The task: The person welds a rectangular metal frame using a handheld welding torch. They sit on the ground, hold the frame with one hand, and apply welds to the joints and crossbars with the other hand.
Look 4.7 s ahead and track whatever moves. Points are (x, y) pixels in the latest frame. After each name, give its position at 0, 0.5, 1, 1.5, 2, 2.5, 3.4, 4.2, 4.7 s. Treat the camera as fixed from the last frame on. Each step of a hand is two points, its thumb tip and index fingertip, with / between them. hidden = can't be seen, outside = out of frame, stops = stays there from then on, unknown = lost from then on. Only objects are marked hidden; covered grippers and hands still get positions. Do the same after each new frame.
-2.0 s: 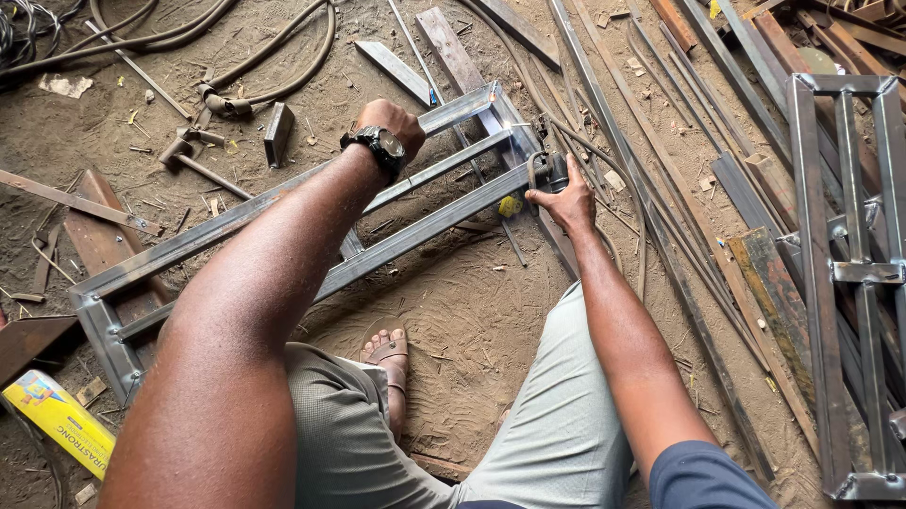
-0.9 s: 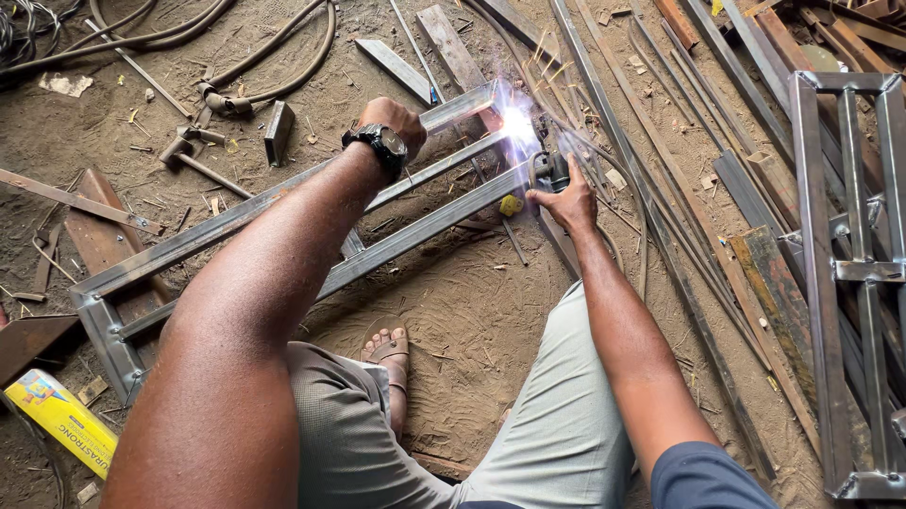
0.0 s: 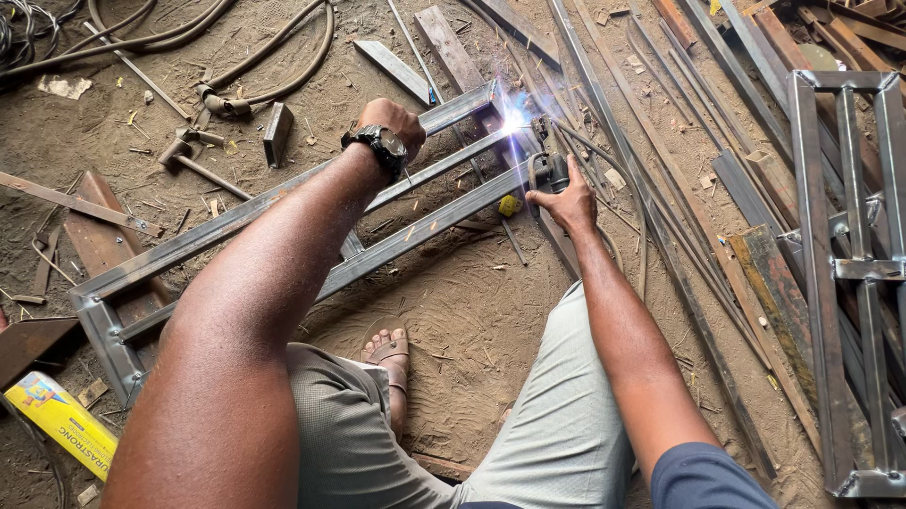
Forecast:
black welding electrode holder: (551, 168) (550, 169) (550, 170) (561, 164) (583, 216) (573, 196) stops
left hand: (400, 148)/(383, 143) (401, 146)/(384, 142) (399, 146)/(382, 141) (389, 144)/(368, 143) (362, 156)/(348, 149) (387, 127)/(365, 131) (398, 123)/(378, 130) stops
right hand: (518, 191)/(576, 145) (517, 193)/(575, 144) (515, 193)/(574, 144) (522, 186)/(589, 136) (559, 240)/(602, 201) (543, 212)/(596, 176) (534, 211)/(593, 174) stops

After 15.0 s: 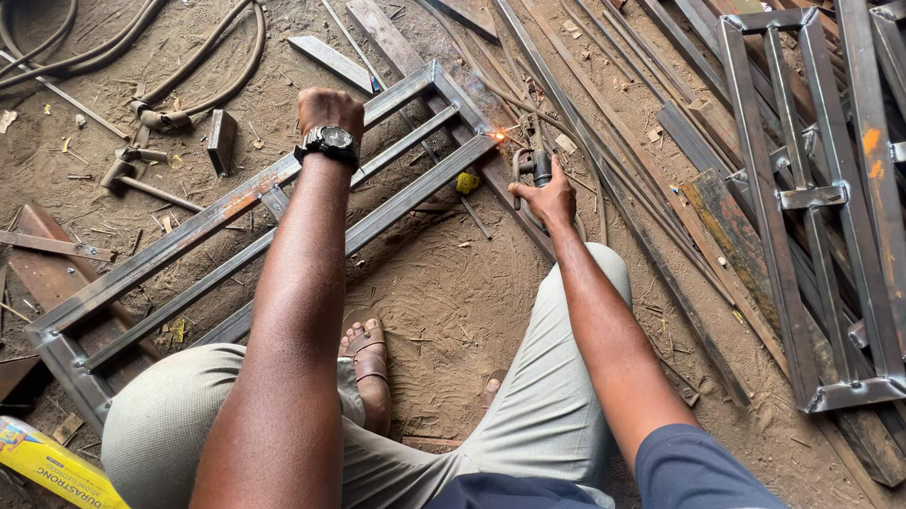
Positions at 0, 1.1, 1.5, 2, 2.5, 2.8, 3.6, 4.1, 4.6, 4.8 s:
black welding electrode holder: (537, 164) (534, 162) (530, 166) (529, 167) (531, 164) (531, 166) (535, 165) (556, 148) (597, 132) (598, 138)
thin welding rod: hidden hidden hidden hidden hidden hidden hidden (348, 167) (448, 263) (464, 297)
left hand: (346, 120)/(328, 127) (348, 117)/(331, 125) (349, 114)/(332, 124) (355, 112)/(346, 122) (352, 114)/(336, 124) (350, 116)/(334, 124) (341, 118)/(328, 125) (315, 166)/(301, 177) (408, 280)/(416, 279) (417, 304)/(425, 291)
right hand: (504, 181)/(561, 144) (502, 182)/(558, 143) (496, 182)/(554, 141) (500, 186)/(550, 147) (497, 180)/(557, 140) (497, 185)/(554, 145) (502, 181)/(560, 142) (525, 172)/(566, 141) (563, 158)/(604, 120) (566, 160)/(612, 118)

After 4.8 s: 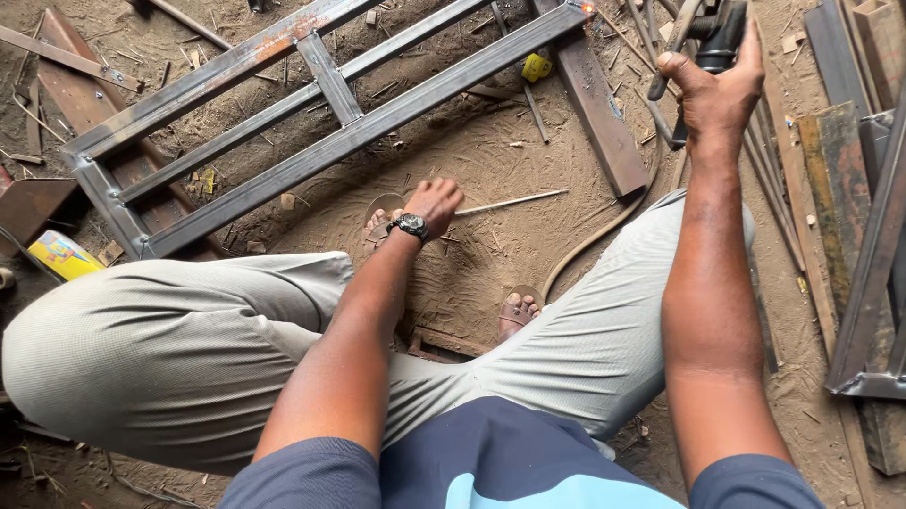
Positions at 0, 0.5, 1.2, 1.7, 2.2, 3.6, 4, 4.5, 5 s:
black welding electrode holder: (716, 34) (677, 51) (638, 59) (657, 62) (666, 56) (632, 97) (628, 101) stops
thin welding rod: (503, 204) (530, 199) stops
small metal piece: hidden hidden hidden hidden (458, 199) (561, 51) stops
left hand: (450, 203)/(461, 191) (445, 239)/(443, 239) (435, 248)/(433, 242) (443, 245)/(441, 237) (461, 208)/(457, 199) (563, 62)/(562, 54) (567, 57)/(561, 53) (569, 57)/(562, 51) (573, 48)/(561, 52)
right hand: (665, 58)/(745, 9) (630, 70)/(719, 26) (591, 87)/(661, 43) (616, 78)/(701, 29) (617, 82)/(705, 39) (592, 122)/(651, 78) (588, 129)/(652, 83) (585, 132)/(647, 88) (585, 132)/(644, 87)

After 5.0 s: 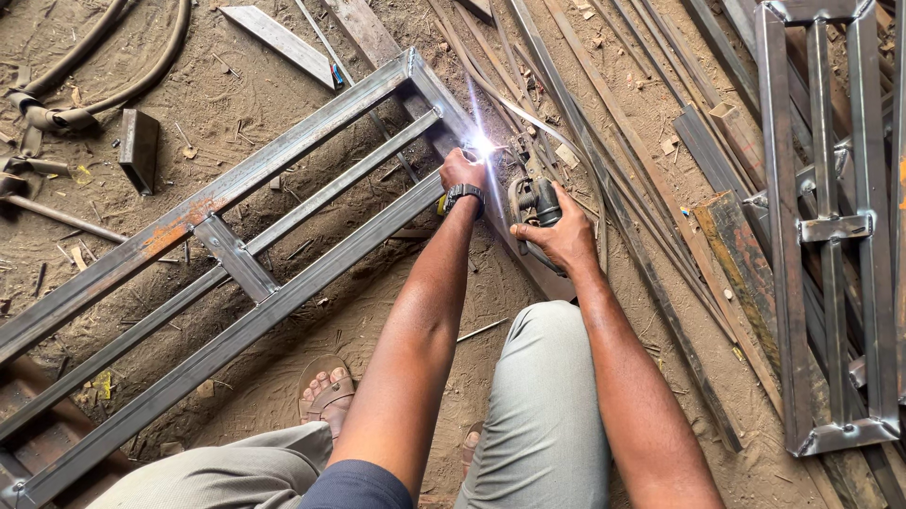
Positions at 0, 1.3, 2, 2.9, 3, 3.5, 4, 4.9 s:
black welding electrode holder: (539, 199) (537, 198) (541, 198) (537, 200) (537, 200) (538, 200) (538, 199) (559, 184)
left hand: (484, 152)/(474, 157) (472, 152)/(463, 145) (474, 158)/(473, 151) (481, 156)/(475, 153) (476, 156)/(475, 153) (477, 156)/(473, 154) (477, 151)/(471, 153) (463, 271)/(451, 270)
right hand: (512, 232)/(555, 183) (511, 227)/(558, 177) (511, 228)/(562, 179) (508, 231)/(556, 182) (509, 232)/(557, 183) (510, 231)/(556, 183) (509, 231)/(553, 181) (528, 210)/(577, 164)

